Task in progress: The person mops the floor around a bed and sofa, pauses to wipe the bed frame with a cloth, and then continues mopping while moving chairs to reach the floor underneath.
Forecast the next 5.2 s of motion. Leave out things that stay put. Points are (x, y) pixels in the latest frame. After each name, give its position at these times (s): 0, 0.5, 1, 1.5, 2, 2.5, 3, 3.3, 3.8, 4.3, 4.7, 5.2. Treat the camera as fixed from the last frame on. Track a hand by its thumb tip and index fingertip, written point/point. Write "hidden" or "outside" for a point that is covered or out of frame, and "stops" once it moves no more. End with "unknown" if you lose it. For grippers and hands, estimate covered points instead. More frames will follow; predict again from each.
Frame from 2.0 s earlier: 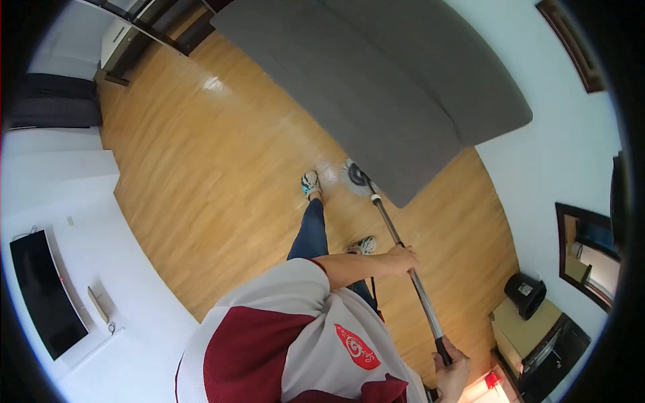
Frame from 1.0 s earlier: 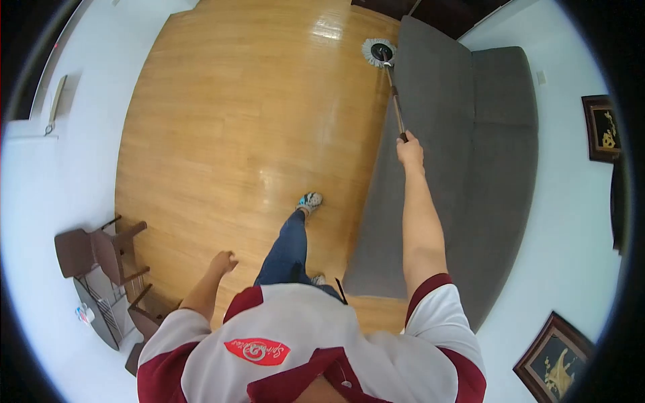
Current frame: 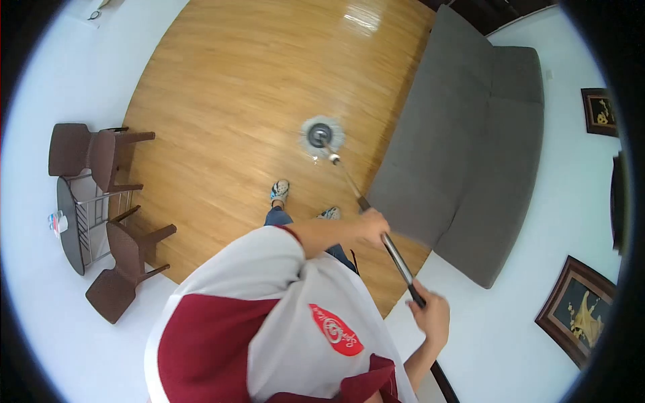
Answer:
spin mop with metal handle: (362, 201) (286, 183) (326, 220) (221, 185) (286, 252) (104, 142) (117, 141) (145, 176) (123, 179) (248, 299) (246, 303) (277, 267)
left hand: (380, 242)/(381, 235) (311, 212)/(316, 206) (355, 256)/(357, 251) (249, 201)/(248, 195) (321, 289)/(324, 280) (125, 166)/(121, 158) (133, 171)/(128, 159) (171, 196)/(174, 191) (153, 189)/(153, 180) (271, 317)/(277, 315) (269, 311)/(271, 307) (279, 262)/(281, 257)
right hand: (413, 305)/(417, 283) (344, 265)/(349, 250) (375, 334)/(390, 311) (265, 259)/(270, 245) (311, 372)/(323, 356) (119, 148)/(124, 141) (136, 151)/(139, 144) (114, 235)/(120, 216) (128, 222)/(131, 211) (251, 390)/(260, 384) (259, 396)/(264, 387) (319, 345)/(321, 333)

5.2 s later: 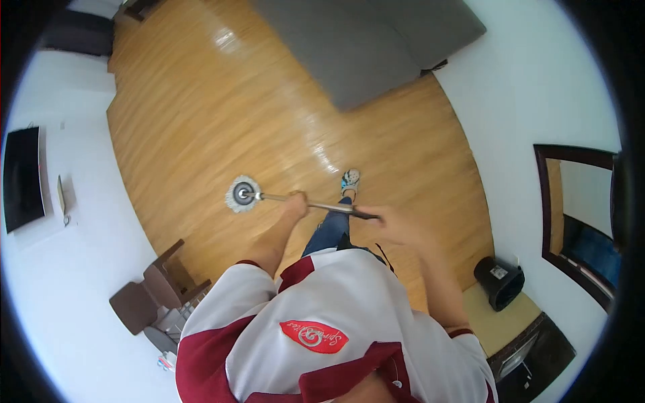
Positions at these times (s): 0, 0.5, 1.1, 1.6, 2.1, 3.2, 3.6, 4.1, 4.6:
spin mop with metal handle: (282, 198) (463, 123) (458, 123) (531, 106) (507, 141) (433, 195) (524, 153) (419, 215) (280, 273)
left hand: (305, 205)/(303, 201) (469, 157)/(467, 149) (447, 148)/(445, 144) (531, 129)/(528, 123) (506, 158)/(504, 154) (444, 185)/(439, 183) (541, 151)/(537, 145) (441, 184)/(430, 179) (399, 290)/(397, 288)
right hand: (372, 224)/(362, 209) (541, 195)/(544, 180) (534, 165)/(527, 153) (588, 137)/(584, 127) (568, 169)/(562, 160) (517, 183)/(506, 177) (590, 170)/(586, 157) (513, 195)/(503, 187) (320, 241)/(305, 237)

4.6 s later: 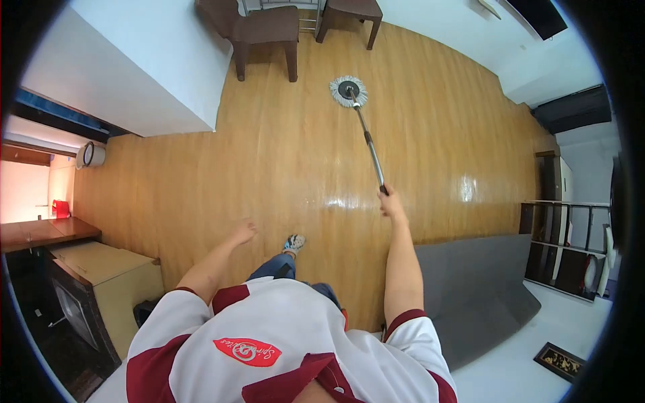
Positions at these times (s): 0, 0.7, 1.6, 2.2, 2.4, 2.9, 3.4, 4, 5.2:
spin mop with metal handle: (368, 137) (362, 195) (362, 6) (369, 71) (368, 46) (357, 17) (346, 93) (318, 45) (287, 46)
left hand: (259, 230)/(257, 227) (260, 144)/(259, 151) (246, 19)/(245, 23) (249, 39)/(245, 45) (259, 30)/(257, 36) (262, 28)/(258, 33) (225, 69)/(224, 74) (260, 51)/(260, 52) (286, 77)/(294, 70)
right hand: (379, 192)/(383, 181) (373, 279)/(371, 284) (371, 25)/(372, 30) (376, 95)/(376, 109) (379, 72)/(380, 85) (365, 41)/(367, 49) (369, 119)/(378, 134) (317, 82)/(326, 87) (271, 66)/(278, 70)

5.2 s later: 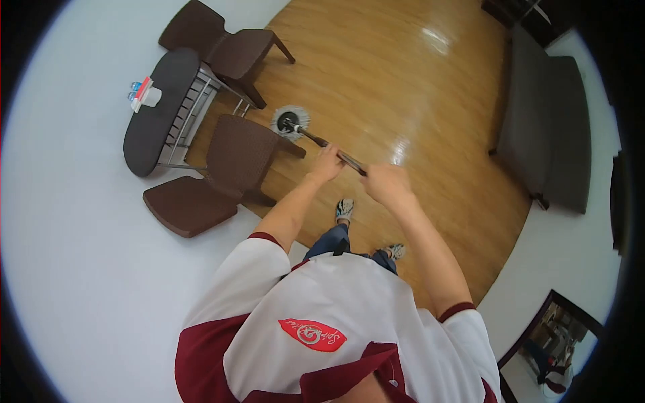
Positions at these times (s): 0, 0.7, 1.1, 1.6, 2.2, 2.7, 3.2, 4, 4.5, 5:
spin mop with metal handle: (319, 142) (356, 133) (323, 63) (262, 38) (219, 10) (219, 25) (228, 24) (236, 5) outside outside
brown plastic chair: (231, 50) (231, 50) (231, 50) (231, 50) (231, 50) (231, 50) (233, 44) outside stops
left hand: (344, 163)/(338, 149) (389, 176)/(389, 172) (363, 93)/(365, 90) (300, 54)/(298, 52) (223, 6)/(222, 11) (216, 24)/(222, 26) (230, 20)/(233, 23) (239, 2)/(238, 3) outside outside/(234, 1)
right hand: (365, 179)/(369, 174) (418, 190)/(425, 176) (393, 34)/(393, 30) outside outside outside outside outside outside outside

